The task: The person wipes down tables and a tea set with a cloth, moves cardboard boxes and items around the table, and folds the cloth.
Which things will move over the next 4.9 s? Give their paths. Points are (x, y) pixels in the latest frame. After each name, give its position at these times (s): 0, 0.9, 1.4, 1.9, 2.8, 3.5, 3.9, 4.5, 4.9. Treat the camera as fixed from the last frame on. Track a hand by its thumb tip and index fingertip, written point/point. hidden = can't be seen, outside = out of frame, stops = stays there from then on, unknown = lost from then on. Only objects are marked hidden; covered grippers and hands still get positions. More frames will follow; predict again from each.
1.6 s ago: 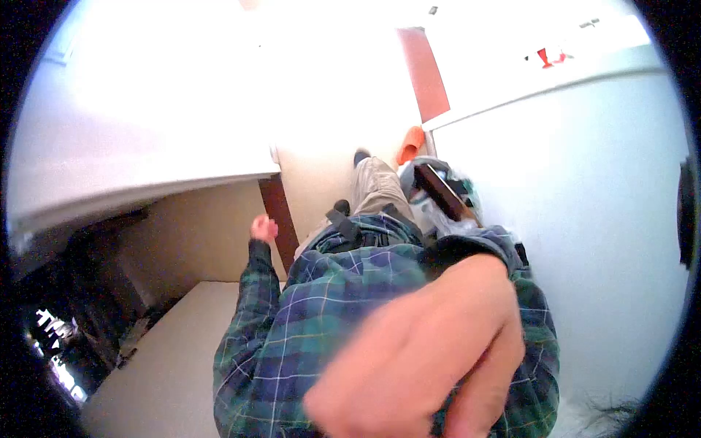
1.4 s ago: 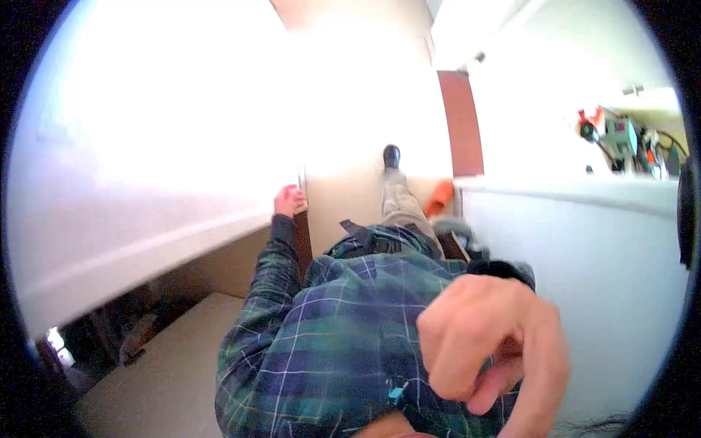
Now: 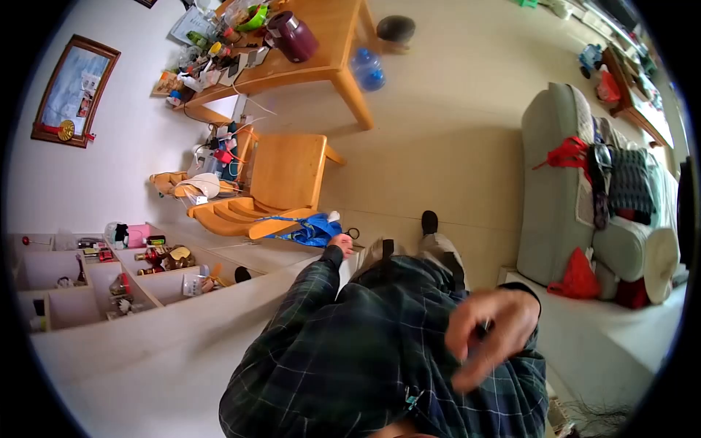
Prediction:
purple electric kettle: (292, 37) (292, 37) (313, 11) outside stops
dark red cloth: hidden (267, 20) (267, 20) (267, 20) (321, 11) (312, 9) outside outside (321, 22)
small clear glass pitcher: hidden (268, 25) (268, 25) (268, 25) (268, 25) (258, 13) (259, 14) stops
left hand: (350, 238)/(350, 236) (253, 56)/(238, 50) (256, 51)/(243, 39) (258, 33)/(257, 16) (266, 26)/(273, 7) (257, 16)/(259, 5) (259, 17)/(261, 4) (263, 19)/(260, 8) (258, 34)/(253, 21)
right hand: (474, 368)/(458, 377) (281, 27)/(291, 16) (302, 10)/(306, 11) outside (313, 6)/outside (291, 3)/outside outside outside (313, 23)/(312, 17)

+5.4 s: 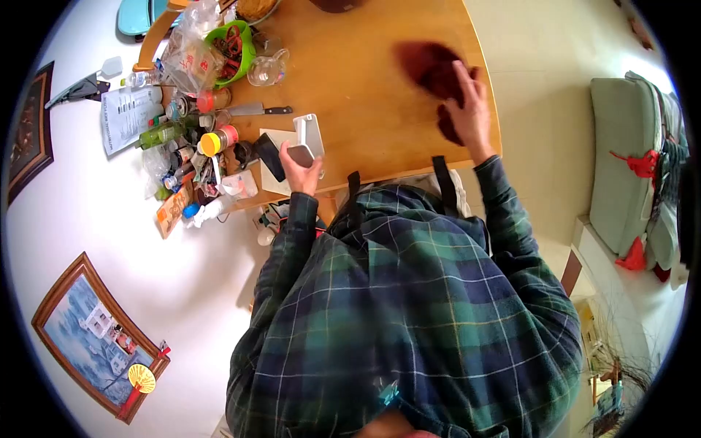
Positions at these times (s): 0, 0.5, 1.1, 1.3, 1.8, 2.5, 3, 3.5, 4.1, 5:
dark red cloth: (440, 81) (331, 140) (346, 174) (346, 174) (337, 142) (475, 131) (644, 145) hidden hidden hidden
white phone stand: (306, 142) (290, 141) (331, 133) (321, 112) (318, 63) (342, 72) (342, 72) hidden hidden hidden
left hand: (318, 155)/(288, 139) (298, 163)/(268, 135) (331, 127)/(297, 93) (330, 97)/(282, 74) (327, 49)/(283, 33) (451, 129)/(458, 94) (586, 87)/(568, 78) unknown
right hand: (452, 96)/(454, 65) (330, 130)/(339, 99) (363, 124)/(341, 119) (348, 101)/(326, 104) (339, 165)/(328, 149) (485, 145)/(485, 131) (651, 146)/(639, 132) unknown

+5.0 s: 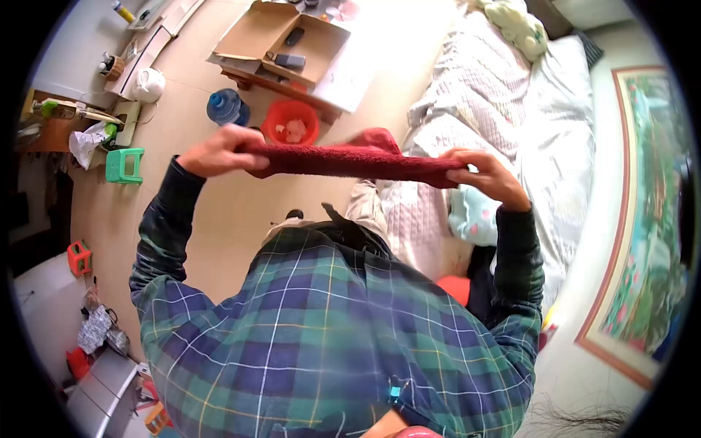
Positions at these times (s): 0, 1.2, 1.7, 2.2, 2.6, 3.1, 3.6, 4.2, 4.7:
dark red cloth: (356, 161) outside (427, 2) outside outside outside outside outside outside
open cardboard box: (283, 44) (283, 44) (283, 44) (295, 47) (332, 26) stops
blue and white milk carton: hidden hidden outside outside outside outside outside outside (370, 4)
left hand: (261, 162)/(260, 161) outside outside (349, 49)/(346, 51) (378, 27)/(374, 28) (462, 3)/(459, 5) outside outside outside
right hand: (450, 177)/(444, 170) outside outside outside outside outside outside outside outside

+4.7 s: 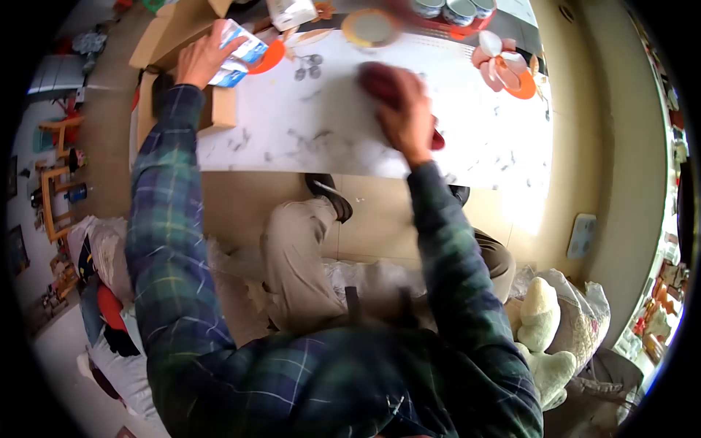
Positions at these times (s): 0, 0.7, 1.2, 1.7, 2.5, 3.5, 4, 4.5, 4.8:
dark red cloth: (394, 99) (349, 94) (437, 137) (457, 78) (412, 87) (491, 108) (509, 104) (511, 106) (507, 120)
blue and white milk carton: (227, 72) (174, 62) (251, 68) (267, 76) stops
blue and white milk carton: (244, 45) (176, 33) (252, 39) (256, 57) stops
red tea tray with cups: (444, 13) (444, 13) (444, 13) (444, 13) (444, 13) (444, 13) (444, 13) (431, 10) (402, 52)
left hand: (243, 36)/(227, 21) (156, 33)/(145, 34) (222, 30)/(216, 44) (233, 35)/(209, 32) (250, 44)/(238, 17) (420, 23)/(416, 10) (424, 24)/(423, 19) (400, 17)/(394, 27) (360, 75)/(348, 68)
right hand: (396, 109)/(406, 68) (347, 114)/(347, 71) (421, 146)/(441, 115) (440, 77)/(460, 54) (393, 89)/(403, 62) (488, 102)/(502, 83) (517, 100)/(524, 92) (522, 101)/(528, 91) (511, 122)/(528, 110)

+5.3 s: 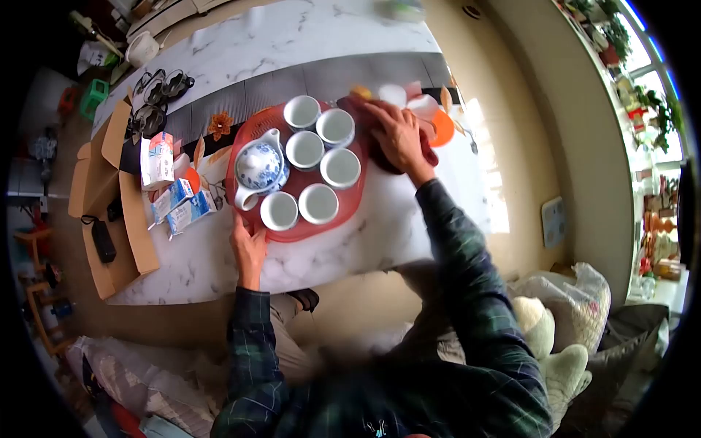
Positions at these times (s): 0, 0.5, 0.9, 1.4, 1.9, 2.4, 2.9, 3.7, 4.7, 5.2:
dark red cloth: (389, 137) (292, 63) (422, 103) (420, 229) (222, 147) (217, 99) (257, 277) (380, 216) (298, 266) (303, 278)
blue and white milk carton: (191, 212) (191, 212) (191, 212) (191, 212) (191, 212) (150, 223) (161, 229) stops
blue and white milk carton: (172, 199) (172, 199) (172, 199) (172, 199) (172, 199) (146, 204) (158, 201) (162, 197) stops
red tea tray with cups: (297, 171) (298, 170) (298, 171) (331, 117) stops
blue and white porcelain teapot: (261, 166) (261, 166) (261, 166) (261, 166) (261, 166) (261, 166) (261, 166) (287, 114) (270, 246) (269, 245)
left hand: (259, 219)/(240, 200) (260, 220)/(244, 206) (257, 217)/(236, 202) (303, 160)/(283, 151) (189, 217)/(184, 204) (174, 224)/(174, 213) (173, 218)/(179, 209) (269, 120)/(276, 122) (274, 234)/(258, 214) (272, 233)/(251, 209)
right hand: (374, 128)/(369, 102) (293, 71)/(273, 61) (428, 117)/(418, 95) (433, 246)/(434, 217) (222, 156)/(222, 129) (213, 105)/(210, 85) (273, 288)/(249, 283) (388, 213)/(388, 188) (294, 260)/(307, 234) (308, 272)/(302, 258)

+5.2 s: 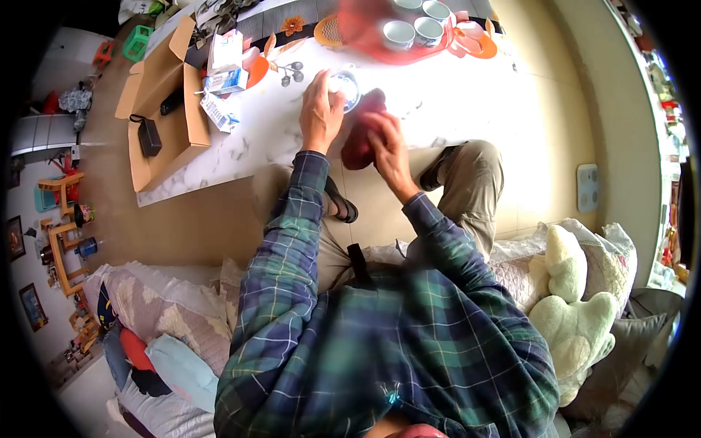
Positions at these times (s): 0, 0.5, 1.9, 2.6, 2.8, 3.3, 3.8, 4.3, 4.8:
dark red cloth: (365, 131) (353, 79) (395, 135) (389, 79) (389, 92) (391, 134) (391, 140) (435, 116) (458, 94)
blue and white porcelain teapot: (341, 91) (335, 87) (345, 105) (358, 85) (359, 83) (367, 86) (365, 84) (315, 55) (314, 58)
left hand: (343, 87)/(326, 67) (344, 86)/(318, 64) (320, 92)/(315, 71) (357, 88)/(342, 66) (360, 93)/(340, 71) (369, 93)/(343, 72) (379, 98)/(348, 64) (330, 62)/(290, 21) (407, 47)/(390, 21)
right hand: (370, 127)/(368, 110) (346, 70)/(339, 60) (387, 138)/(396, 112) (378, 102)/(381, 78) (379, 103)/(387, 80) (391, 118)/(392, 109) (403, 125)/(394, 121) (455, 93)/(441, 84) (486, 80)/(470, 69)

